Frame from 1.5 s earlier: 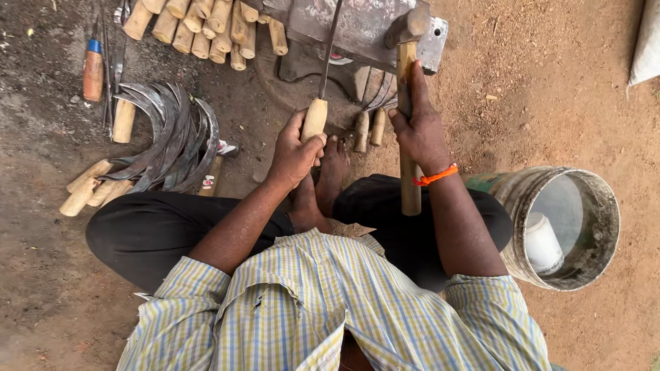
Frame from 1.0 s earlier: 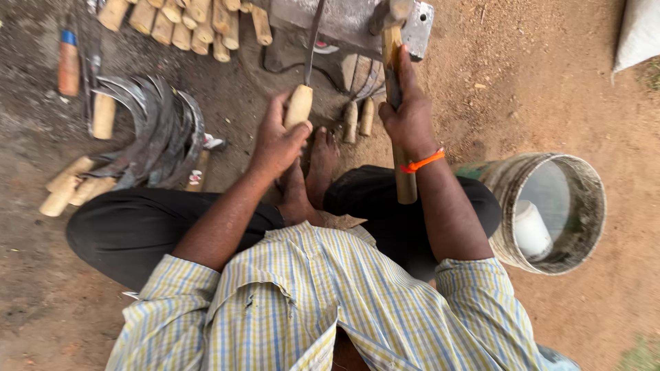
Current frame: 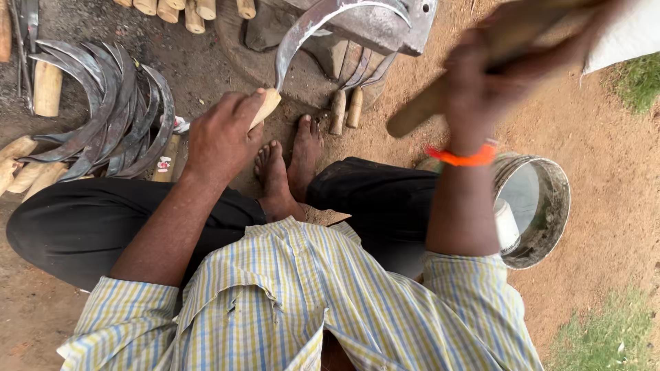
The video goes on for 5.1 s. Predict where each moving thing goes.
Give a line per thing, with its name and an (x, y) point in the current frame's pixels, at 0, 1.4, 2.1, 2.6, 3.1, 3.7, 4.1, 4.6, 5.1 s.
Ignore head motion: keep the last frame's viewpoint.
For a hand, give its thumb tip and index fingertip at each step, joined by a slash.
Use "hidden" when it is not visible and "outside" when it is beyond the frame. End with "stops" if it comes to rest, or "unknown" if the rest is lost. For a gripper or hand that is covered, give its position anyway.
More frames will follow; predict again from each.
hammer with wooden handle: (505, 46) (525, 4) (421, 38) (423, 37) (437, 20) outside (454, 17) (497, 3) (485, 1)
sickle with wooden handle: (286, 49) (305, 8) outside (302, 4) (280, 15) (264, 25) (256, 24) (247, 35) (235, 43)
left hand: (257, 127)/(258, 93) (273, 76)/(275, 38) (273, 68)/(276, 29) (267, 70)/(266, 31) (253, 96)/(248, 53) (242, 107)/(233, 67) (239, 114)/(229, 72) (235, 125)/(221, 82) (225, 138)/(208, 94)
right hand: (451, 47)/(543, 7) (449, 42)/outside (409, 56)/(423, 24) (407, 59)/outside (428, 54)/outside (460, 16)/outside (422, 39)/outside (455, 23)/outside (439, 32)/outside

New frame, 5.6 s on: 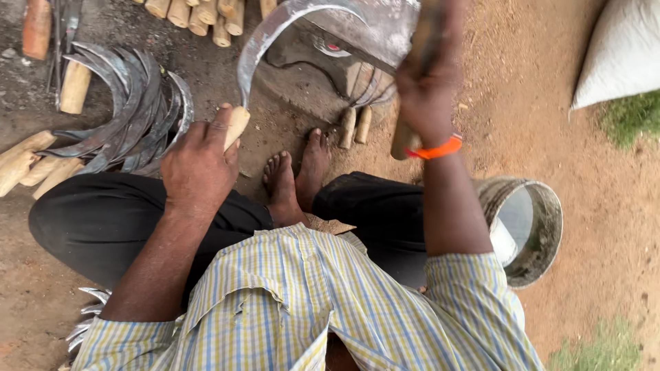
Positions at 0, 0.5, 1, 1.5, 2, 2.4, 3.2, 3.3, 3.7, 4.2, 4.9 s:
hammer with wooden handle: (425, 46) (387, 62) (422, 65) (505, 44) (442, 58) (499, 53) (423, 57) (434, 55) (454, 52) (412, 58) (421, 54)
sickle with wooden handle: (250, 60) (235, 64) (246, 104) (329, 23) (329, 33) (330, 38) (330, 56) (329, 57) (326, 68) (323, 82) (323, 88)
left hand: (235, 149)/(224, 108) (224, 156)/(210, 115) (261, 128)/(238, 101) (307, 62)/(311, 58) (305, 71)/(308, 66) (299, 79)/(303, 72) (291, 95)/(297, 89) (289, 96)/(295, 90) (278, 109)/(286, 106) (270, 123)/(279, 119) (265, 129)/(273, 124)
right hand: (409, 70)/(448, 9) (388, 94)/(397, 19) (403, 106)/(439, 49) (460, 64)/(539, 20) (424, 80)/(475, 25) (452, 79)/(521, 41) (415, 98)/(453, 44) (409, 91)/(451, 41) (416, 90)/(463, 36) (412, 78)/(453, 23) (400, 82)/(438, 27)

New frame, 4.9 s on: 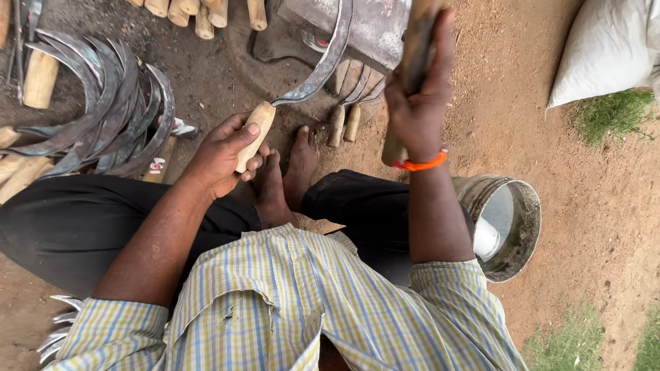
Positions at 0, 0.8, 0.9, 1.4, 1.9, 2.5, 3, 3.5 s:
hammer with wooden handle: (417, 52) (399, 83) (392, 82) (429, 73) (412, 61) (384, 68) stops
sickle with wooden handle: (315, 82) (319, 35) (319, 30) (296, 42) (303, 35) (306, 15) (273, 11) (285, 13)
left hand: (255, 125)/(262, 119) (293, 111)/(283, 70) (294, 105)/(284, 62) (255, 101)/(272, 79) (254, 87)/(279, 66) (270, 85)/(275, 40) (265, 101)/(246, 60) (257, 90)/(261, 66)
right hand: (395, 79)/(437, 24) (387, 125)/(412, 74) (382, 125)/(404, 75) (408, 109)/(453, 61) (403, 88)/(445, 29) (378, 114)/(396, 54) (370, 113)/(396, 58) (369, 108)/(394, 55)

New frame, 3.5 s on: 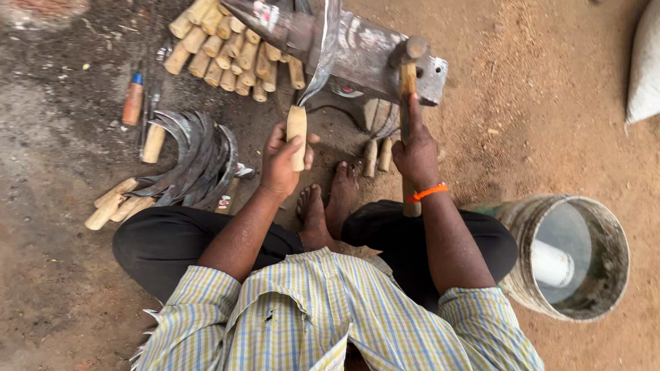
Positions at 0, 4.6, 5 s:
sickle with wooden handle: (177, 175) (215, 129) (263, 119)
left hand: (299, 137)/(303, 120) (171, 86)/(192, 97) (264, 110)/(273, 134)
right hand: (403, 144)/(417, 95) (385, 156)/(395, 123) (299, 158)/(301, 117)

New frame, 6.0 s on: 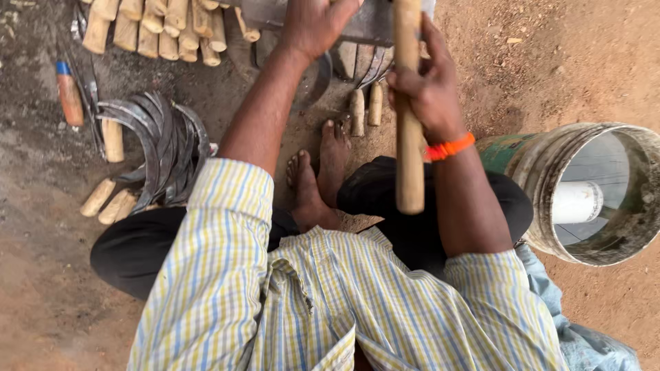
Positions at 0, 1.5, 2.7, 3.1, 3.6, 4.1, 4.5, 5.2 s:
hammer with wooden handle: (408, 77) outside (392, 47) (455, 46) (468, 39) (483, 26) (525, 26) (532, 15)
sickle with wooden handle: (325, 57) (183, 58) (306, 33) (272, 68) (279, 75) (283, 65) (290, 53) (310, 34)
left hand: outside/(347, 1) (223, 66)/outside (321, 113)/(307, 90) (283, 150)/(269, 121) (276, 155)/(273, 131) (271, 147)/(274, 121) (269, 134)/(276, 109) (279, 117)/(289, 89)
right hand: (397, 79)/(431, 15) outside (385, 98)/(414, 37) (434, 78)/(492, 5) (449, 57)/outside (451, 59)/outside (481, 53)/outside (481, 7)/outside

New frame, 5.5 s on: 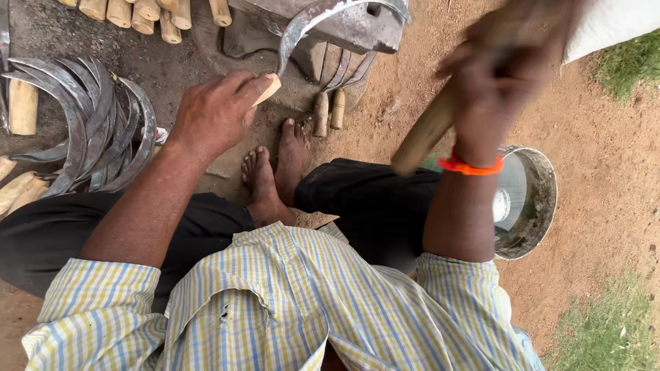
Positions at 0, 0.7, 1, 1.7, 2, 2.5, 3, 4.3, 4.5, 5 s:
hammer with wooden handle: (495, 57) (425, 55) (535, 41) (389, 55) (525, 31) (482, 36) (452, 50) (461, 33) (392, 46) (418, 52)
sickle with wooden handle: (292, 33) (301, 30) (308, 30) (316, 20) (321, 17) (323, 13) (328, 9) (283, 35) (282, 34) (245, 41)
left hand: (249, 108)/(266, 83) (257, 103)/(273, 77) (261, 98)/(279, 75) (270, 93)/(289, 66) (276, 83)/(293, 59) (277, 79)/(298, 53) (281, 68)/(302, 45) (250, 108)/(263, 85) (250, 114)/(260, 87) (221, 130)/(228, 101)
right hand: (466, 63)/(536, 26) (432, 44)/(466, 1) (485, 57)/(590, 28) (400, 71)/(432, 11) (446, 66)/(523, 21) (426, 73)/(499, 25) (402, 80)/(460, 34) (421, 67)/(471, 3) (393, 71)/outside (399, 68)/outside

